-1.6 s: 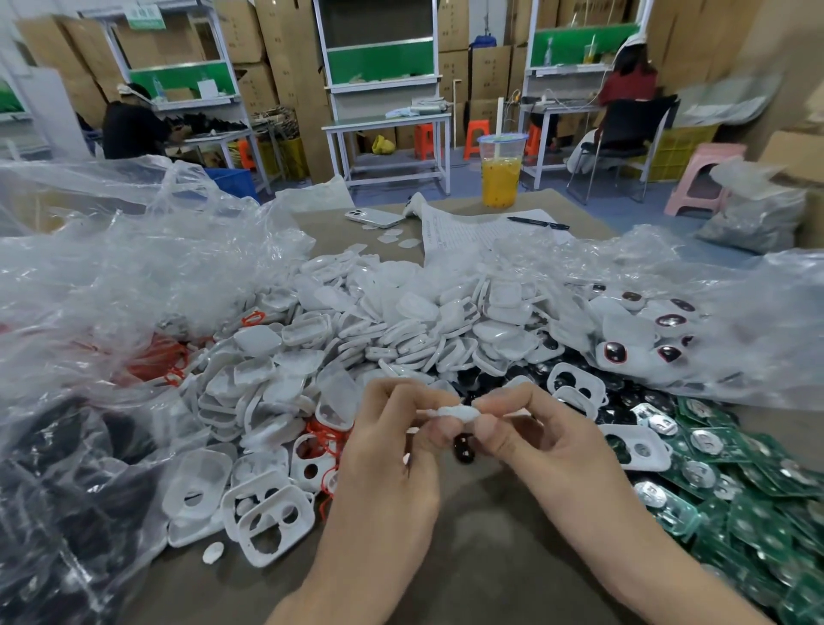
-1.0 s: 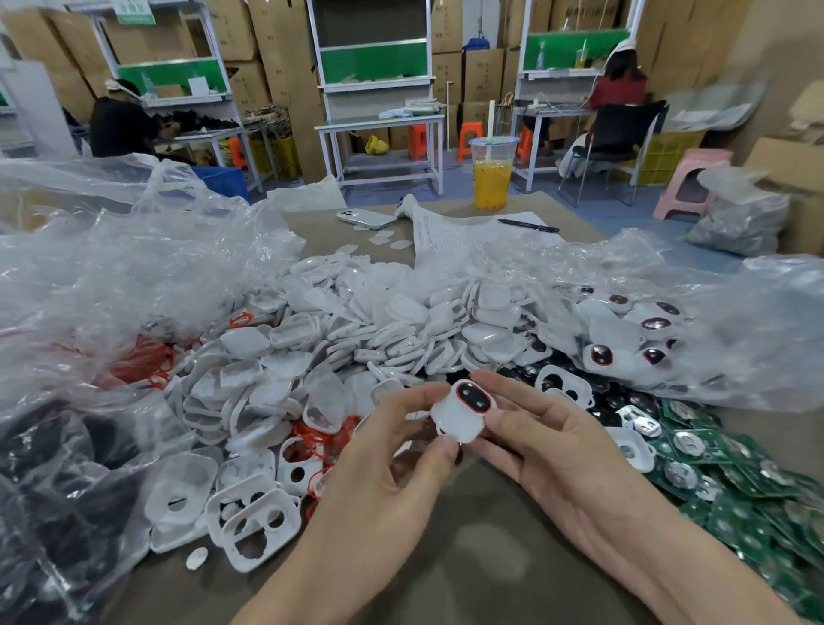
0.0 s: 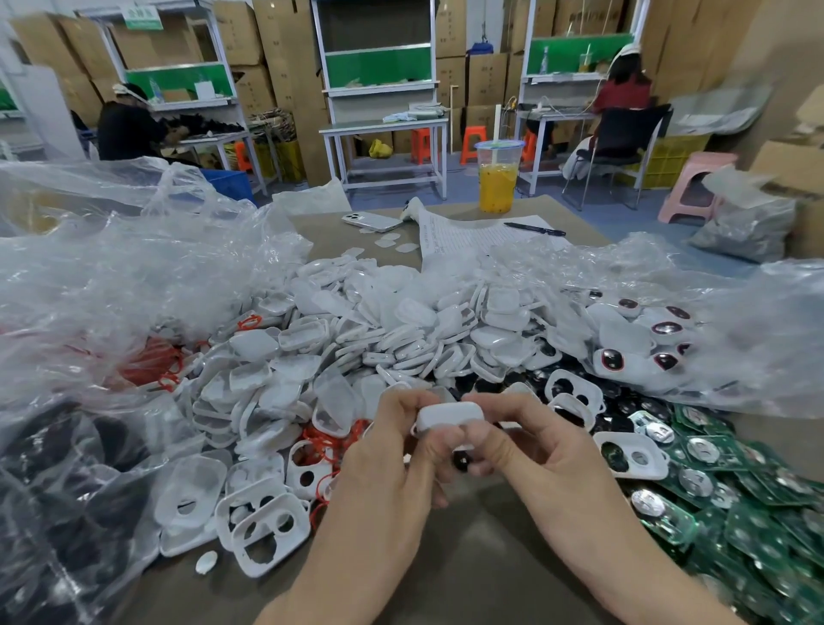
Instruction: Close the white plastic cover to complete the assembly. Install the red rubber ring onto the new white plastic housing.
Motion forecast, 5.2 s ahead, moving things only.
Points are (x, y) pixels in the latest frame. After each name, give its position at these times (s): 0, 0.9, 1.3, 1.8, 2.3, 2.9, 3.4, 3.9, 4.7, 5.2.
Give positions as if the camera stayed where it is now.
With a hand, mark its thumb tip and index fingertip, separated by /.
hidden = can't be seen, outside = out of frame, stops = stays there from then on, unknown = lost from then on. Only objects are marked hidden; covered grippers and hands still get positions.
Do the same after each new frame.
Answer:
white plastic device with red-rimmed black face: (449, 416) (456, 431) (470, 422) (468, 419) (478, 424) (485, 417) (488, 430) (573, 326) hidden hidden
left hand: (456, 428)/(446, 413) (440, 429)/(446, 437) (440, 411)/(463, 425) (452, 427)/(446, 411) (469, 410)/(469, 399) (478, 423)/(481, 396) (489, 441)/(490, 413) (573, 338)/(560, 303) (448, 451)/(429, 403) (424, 419)/(416, 415)
right hand: (470, 436)/(460, 404) (450, 454)/(468, 433) (465, 438)/(484, 423) (492, 414)/(485, 374) (486, 418)/(469, 388) (501, 412)/(481, 383) (483, 416)/(485, 412) (650, 342)/(615, 329) (496, 452)/(480, 401) (475, 416)/(465, 382)

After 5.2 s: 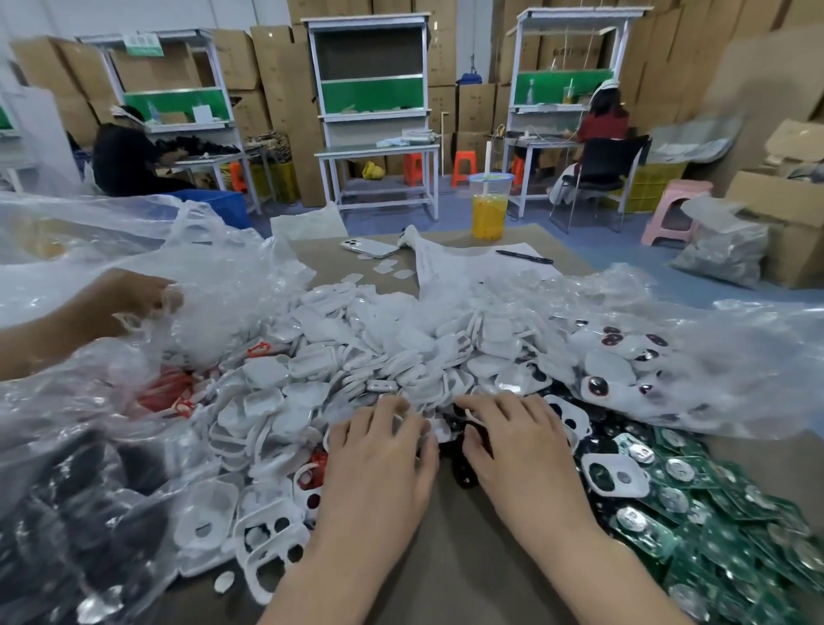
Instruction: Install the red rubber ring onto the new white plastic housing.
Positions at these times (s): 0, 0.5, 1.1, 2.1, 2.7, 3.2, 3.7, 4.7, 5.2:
white plastic housing: hidden (488, 412) (464, 438) (492, 409) (471, 420) (464, 427) (462, 430) (462, 415) (474, 400)
red rubber ring: hidden hidden hidden hidden (364, 513) (359, 520) (356, 523) (436, 410) (450, 405)
left hand: (424, 442)/(416, 438) (413, 443)/(405, 416) (409, 400)/(403, 424) (378, 410)/(393, 395) (383, 511)/(384, 512) (382, 522)/(385, 514) (387, 542)/(371, 540) (426, 399)/(433, 411) (436, 404)/(443, 405)
right hand: (471, 438)/(461, 407) (481, 417)/(463, 364) (463, 442)/(435, 401) (492, 401)/(479, 360) (464, 416)/(450, 383) (459, 422)/(444, 389) (458, 423)/(443, 391) (456, 401)/(445, 370) (462, 408)/(456, 369)

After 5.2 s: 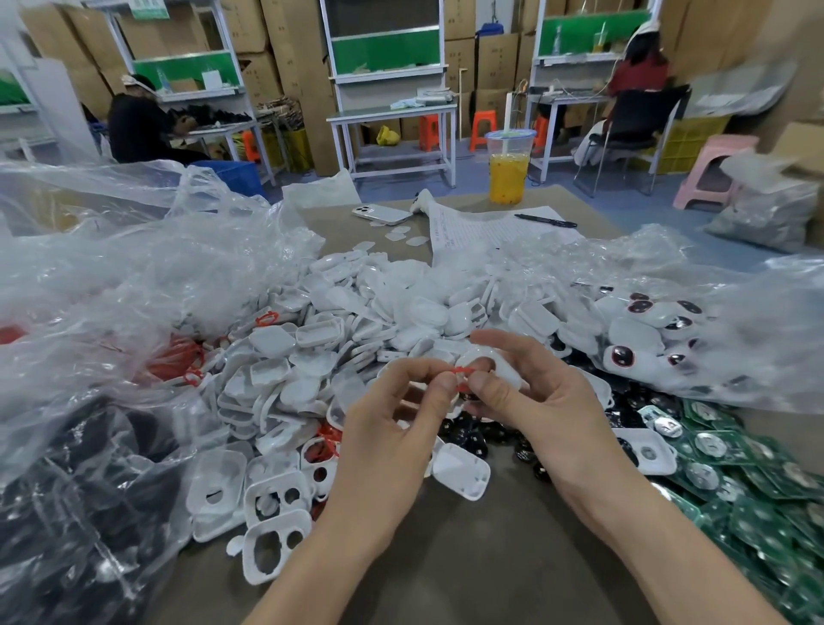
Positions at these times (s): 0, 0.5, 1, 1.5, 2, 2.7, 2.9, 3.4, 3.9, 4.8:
white plastic housing: (489, 370) (491, 373) (494, 380) (499, 380) (479, 383) (467, 382) (468, 383) (467, 385) (467, 389) (464, 397)
left hand: (448, 374)/(456, 376) (454, 379)/(457, 382) (458, 385)/(461, 394) (464, 396)/(460, 381) (465, 394)/(451, 375) (454, 390)/(452, 364) (455, 392)/(456, 363) (458, 387)/(460, 366) (441, 380)/(464, 365) (445, 385)/(458, 378)
right hand: (477, 379)/(471, 337) (478, 384)/(472, 334) (475, 385)/(466, 342) (478, 382)/(471, 343) (486, 372)/(464, 345) (470, 384)/(458, 342) (468, 384)/(457, 344) (469, 382)/(456, 346) (476, 384)/(459, 350) (468, 389)/(447, 360)

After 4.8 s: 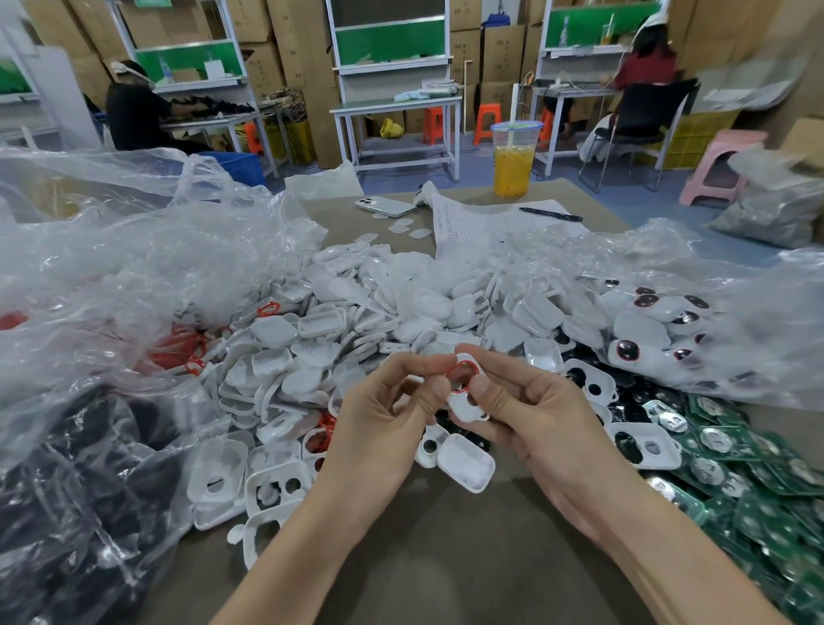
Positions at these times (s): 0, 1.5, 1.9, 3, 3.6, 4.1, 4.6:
white plastic housing: (467, 388) (459, 388) (459, 387) (490, 380) (507, 364) (507, 366) (516, 367)
red rubber ring: (463, 376) (459, 375) (458, 376) (494, 372) hidden hidden hidden
left hand: (448, 376)/(461, 368) (453, 368)/(463, 359) (466, 369)/(473, 357) (406, 381)/(423, 387) (413, 471)/(397, 454) (408, 444)/(407, 447) (478, 438)/(476, 421)
right hand: (471, 380)/(451, 351) (463, 376)/(451, 361) (466, 370)/(456, 360) (499, 357)/(491, 359) (515, 338)/(500, 333) (507, 345)/(504, 333) (504, 345)/(507, 330)

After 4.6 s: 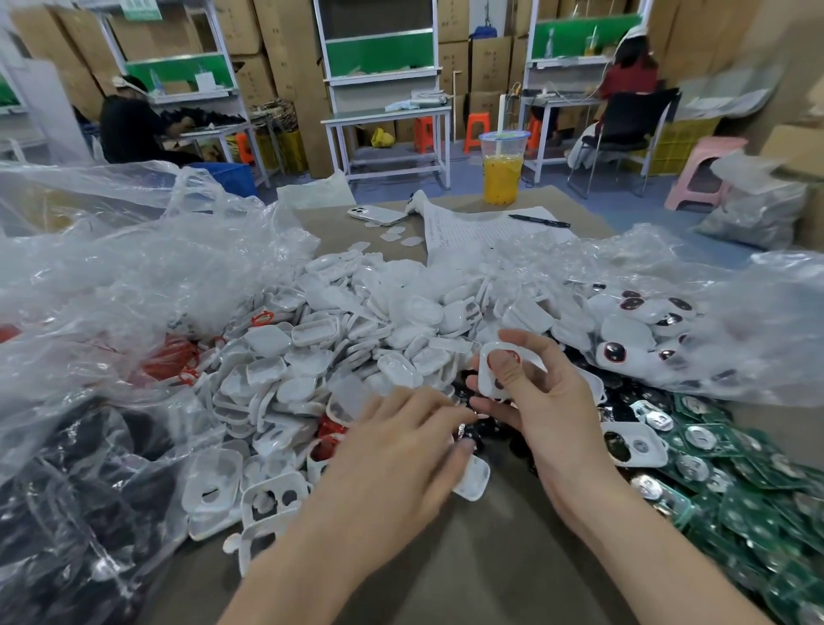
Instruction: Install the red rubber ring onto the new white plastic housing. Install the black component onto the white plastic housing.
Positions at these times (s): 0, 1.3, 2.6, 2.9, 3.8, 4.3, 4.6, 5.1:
white plastic housing: (505, 370) (526, 360) (510, 381) (507, 387) (467, 404) (449, 388) (443, 387) (442, 386)
black oval component: (465, 436) (446, 376) (449, 379) (452, 383) (461, 386) (445, 376) stops
left hand: (469, 441)/(468, 424) (437, 381)/(449, 366) (435, 369)/(475, 392) (444, 375)/(456, 361) (451, 381)/(449, 389) (439, 375)/(429, 374) (435, 376)/(418, 337) (435, 374)/(429, 337)
right hand: (493, 349)/(495, 335) (494, 381)/(492, 346) (462, 375)/(448, 361) (465, 379)/(441, 374) (476, 350)/(420, 371) (439, 396)/(425, 363) stops

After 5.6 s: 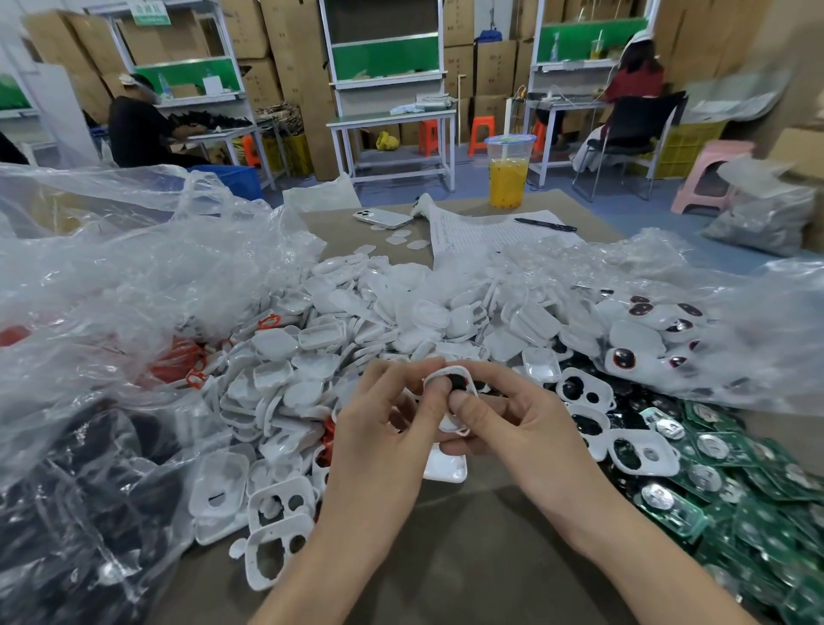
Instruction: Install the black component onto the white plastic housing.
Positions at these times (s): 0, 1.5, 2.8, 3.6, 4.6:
white plastic housing: (452, 398) (514, 383) (444, 431) (501, 413) (502, 384)
black oval component: (452, 384) (505, 373) (441, 424) hidden hidden
left hand: (444, 377)/(456, 366) (459, 394)/(471, 371) (419, 437)/(410, 421) (294, 527)/(265, 501) (378, 410)/(376, 414)
right hand: (448, 396)/(437, 372) (494, 369)/(490, 354) (420, 433)/(422, 414) (488, 393)/(493, 385) (497, 363)/(495, 356)

